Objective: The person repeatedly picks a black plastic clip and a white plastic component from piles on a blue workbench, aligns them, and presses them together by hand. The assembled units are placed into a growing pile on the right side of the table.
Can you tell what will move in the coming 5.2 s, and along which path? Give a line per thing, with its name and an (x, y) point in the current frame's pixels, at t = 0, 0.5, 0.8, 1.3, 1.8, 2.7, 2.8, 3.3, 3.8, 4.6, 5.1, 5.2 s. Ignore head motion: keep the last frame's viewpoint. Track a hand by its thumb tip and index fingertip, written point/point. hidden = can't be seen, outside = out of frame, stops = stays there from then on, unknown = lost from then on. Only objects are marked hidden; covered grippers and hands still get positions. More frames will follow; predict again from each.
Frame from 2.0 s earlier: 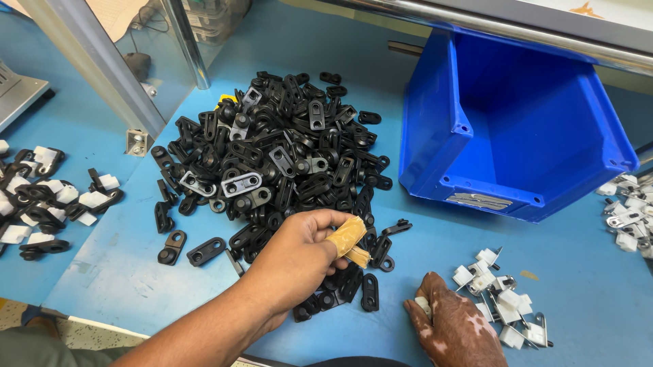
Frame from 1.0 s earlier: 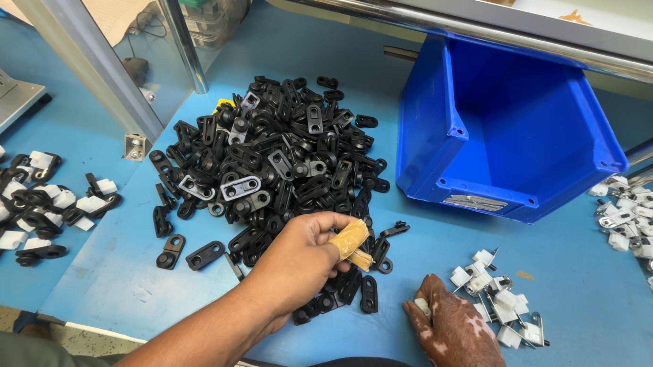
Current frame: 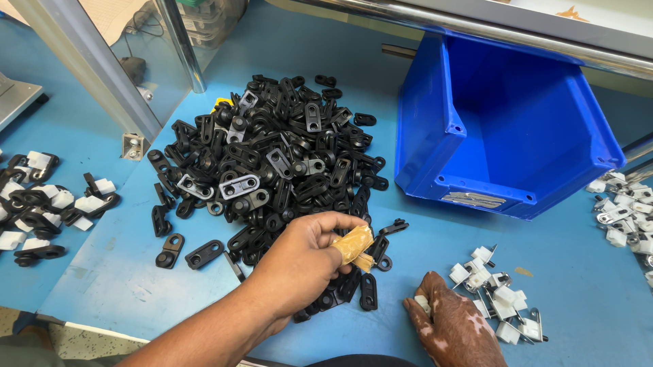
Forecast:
white component with metal tab: (421, 303) (421, 304) (406, 285) (395, 245) (406, 236) (408, 232) (408, 235) (403, 239) (404, 242) stops
left hand: (342, 262)/(370, 232) (346, 250)/(368, 236) (340, 243)/(356, 234) (347, 246)/(372, 228) (363, 238)/(379, 236) (354, 232)/(369, 236) (352, 229)/(367, 232) (347, 237)/(364, 233) (345, 236)/(364, 233) (342, 242)/(362, 238) stops
right hand: (410, 303)/(423, 304) (407, 305)/(421, 306) (394, 287)/(405, 298) (392, 257)/(399, 249) (403, 247)/(401, 232) (406, 250)/(405, 230) (409, 255)/(407, 236) (400, 256)/(400, 235) (401, 258)/(400, 239) stops

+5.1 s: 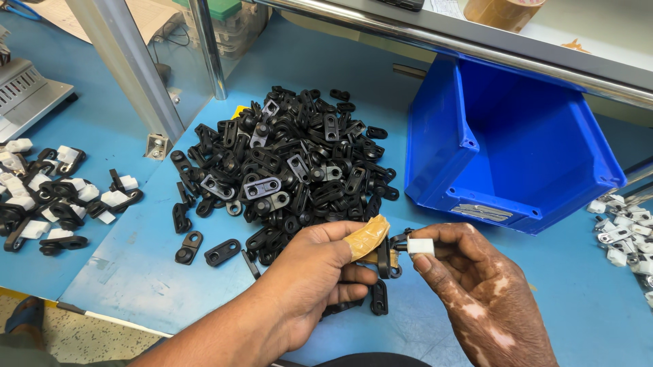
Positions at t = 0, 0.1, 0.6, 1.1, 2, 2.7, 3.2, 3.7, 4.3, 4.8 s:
black plastic clip: (384, 257) (383, 258) (380, 256) (381, 259) (387, 187) (430, 173) (465, 204) (495, 197) (535, 187) (558, 188)
white component with metal tab: (419, 246) (419, 246) (416, 245) (416, 247) (417, 194) (452, 158) (496, 179) (557, 194) (570, 208) (588, 212)
left hand: (364, 243)/(384, 238) (365, 243)/(385, 238) (366, 240)/(381, 239) (365, 244)/(383, 242) (367, 192)/(385, 202) (421, 181)/(429, 132) (448, 173)/(459, 151) (483, 181)/(479, 156) (481, 181)/(486, 140) (510, 186)/(527, 131)
right hand: (417, 261)/(416, 242) (417, 260)/(416, 242) (417, 262)/(419, 241) (417, 262)/(420, 244) (416, 212)/(423, 186) (445, 180)/(455, 154) (474, 196)/(521, 165) (531, 201)/(584, 168) (526, 215)/(555, 188) (547, 213)/(576, 193)

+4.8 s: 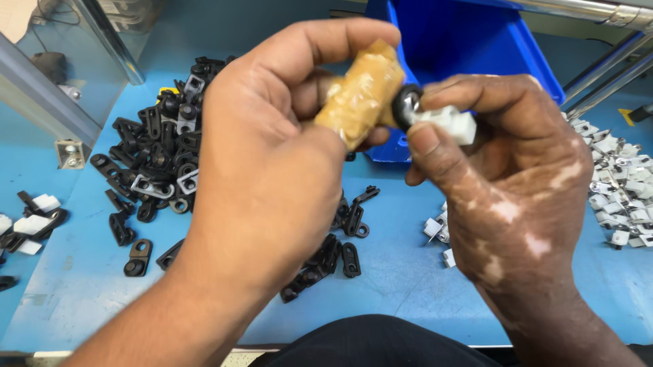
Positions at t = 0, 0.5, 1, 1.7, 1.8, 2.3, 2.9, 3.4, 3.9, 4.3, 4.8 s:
black plastic clip: (406, 106) (416, 103) (428, 100) (399, 133) (399, 134) (396, 145) (49, 167) stops
white component with metal tab: (447, 124) (442, 132) (429, 123) (383, 157) (382, 158) (401, 157) (57, 176) stops
black plastic clip: (120, 229) (120, 229) (120, 229) (120, 229) (120, 229) (120, 229) (120, 229) (120, 229) (129, 227) (135, 225) (288, 209)
white component with metal tab: hidden hidden hidden hidden hidden hidden hidden (407, 218) (408, 209) (399, 199) (380, 184)
left hand: (380, 114)/(388, 57) (407, 106)/(414, 47) (410, 104)/(421, 65) (380, 154)/(390, 111) (365, 152)/(386, 106) (363, 139)/(383, 130) (18, 246)/(16, 224) (95, 222)/(84, 212) (115, 239)/(111, 223) (124, 241)/(122, 220) (269, 217)/(280, 199)
right hand: (421, 134)/(442, 110) (419, 149)/(464, 107) (395, 169)/(461, 123) (364, 185)/(415, 145) (361, 186)/(409, 151) (376, 178)/(420, 139) (418, 245)/(418, 216) (412, 223)/(411, 213) (415, 203)/(405, 207) (401, 202)/(400, 190) (386, 187)/(370, 178)

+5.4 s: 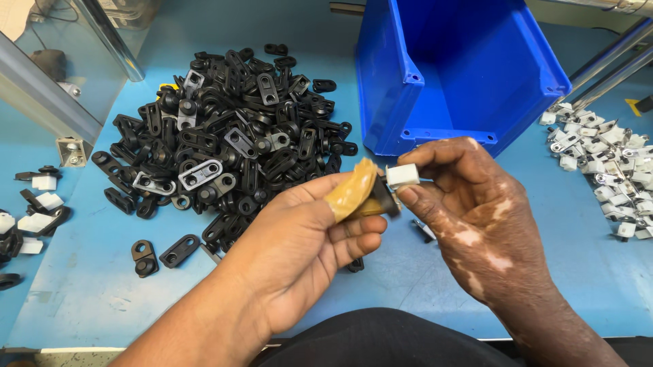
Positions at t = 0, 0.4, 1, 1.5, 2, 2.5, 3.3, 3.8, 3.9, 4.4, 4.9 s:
black plastic clip: (384, 197) (401, 190) (409, 172) (433, 189) (464, 143) hidden hidden (462, 130) (464, 133) (475, 153) (501, 149)
white component with metal tab: (402, 175) (407, 163) (430, 148) (483, 147) (527, 135) (489, 142) (476, 182) (497, 167) (486, 182) (497, 185) (518, 184)
left hand: (348, 189)/(371, 187) (363, 181)/(384, 168) (388, 159)/(394, 141) (418, 164)/(431, 130) (422, 153)/(432, 118) (413, 144)/(425, 92) (448, 136)/(451, 95) (424, 124)/(431, 109) (441, 145)/(441, 116) (438, 165)/(453, 123) (447, 177)/(447, 114)
right hand: (407, 196)/(413, 166) (409, 184)/(401, 156) (419, 173)/(443, 129) (452, 168)/(504, 125) (480, 144)/(508, 126) (450, 157)/(467, 121) (430, 198)/(483, 147) (442, 191)/(503, 135) (428, 202)/(497, 147) (436, 209)/(519, 155) (466, 217)/(543, 134)

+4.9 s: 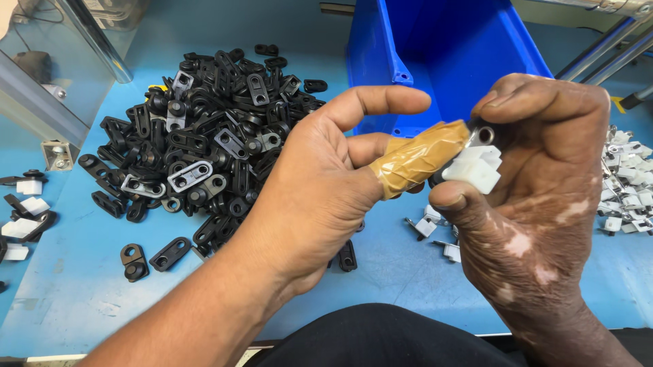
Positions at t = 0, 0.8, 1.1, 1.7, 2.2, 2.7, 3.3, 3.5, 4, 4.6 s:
black plastic clip: (471, 141) (453, 147) (458, 146) (341, 147) outside hidden hidden hidden hidden hidden
white component with metal tab: (473, 168) (453, 158) (453, 166) (343, 143) outside outside hidden hidden hidden hidden
black plastic clip: (134, 262) (134, 262) (134, 262) (134, 262) (134, 262) (109, 248) (297, 158) (350, 163) (397, 161) (418, 135)
white component with metal tab: hidden hidden hidden hidden hidden (429, 210) (439, 169) (436, 156) (428, 167) (452, 124)
left hand: (424, 168)/(424, 109) (399, 154)/(428, 141) (405, 171)/(422, 138) (295, 153)/(320, 137) outside (112, 285)/(120, 250) (271, 139)/(293, 156) (333, 166)/(357, 175) (367, 182)/(397, 182) (408, 163)/(431, 128)
right hand: (438, 204)/(511, 126) (426, 193)/(485, 123) (433, 197)/(471, 130) (457, 163)/(459, 147) (420, 247)/(425, 219) (421, 228)/(427, 210) (446, 179)/(440, 160) (454, 168)/(450, 158) (436, 186)/(448, 147) (446, 139)/(446, 103)

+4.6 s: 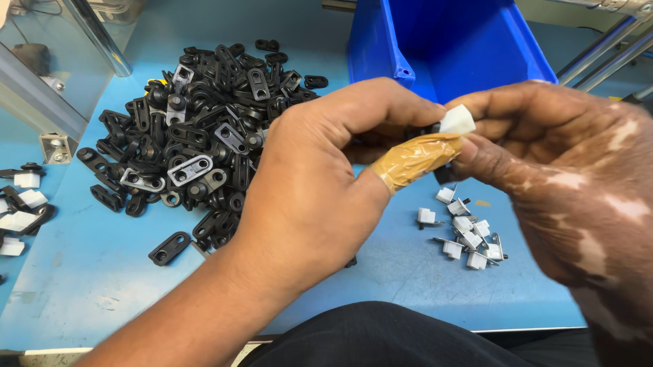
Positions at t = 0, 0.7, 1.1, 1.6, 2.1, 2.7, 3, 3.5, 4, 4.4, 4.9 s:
black plastic clip: (420, 133) (433, 163) (451, 132) (476, 125) (484, 128) (494, 132) (484, 147) (229, 176) hidden hidden hidden
white component with metal tab: (456, 121) (472, 122) (488, 126) (540, 133) (488, 160) (479, 168) (489, 169) (232, 176) hidden hidden hidden
black plastic clip: (169, 248) (169, 248) (169, 248) (169, 248) (169, 248) (169, 248) (169, 248) (169, 248) (169, 248) (150, 208) hidden
white component with metal tab: (426, 216) (426, 216) (426, 216) (426, 216) (426, 216) (426, 216) (426, 216) (426, 216) (425, 223) (427, 200) (437, 146)
left hand: (412, 160)/(436, 125) (418, 136)/(431, 96) (411, 145)/(411, 106) (443, 126)/(443, 96) (431, 153)/(438, 101) (437, 157)/(459, 106) (460, 140)/(468, 104) (197, 188)/(193, 156) (128, 243)/(113, 228) (140, 218)/(140, 195) (301, 206)/(318, 171)
right hand: (450, 136)/(450, 99) (455, 150)/(491, 115) (467, 143)/(515, 121) (492, 134)/(528, 110) (459, 169)/(476, 132) (456, 198)/(508, 156) (457, 197)/(525, 157) (421, 234)/(428, 206) (425, 234)/(424, 216) (417, 214)/(422, 197) (432, 167)/(435, 141)

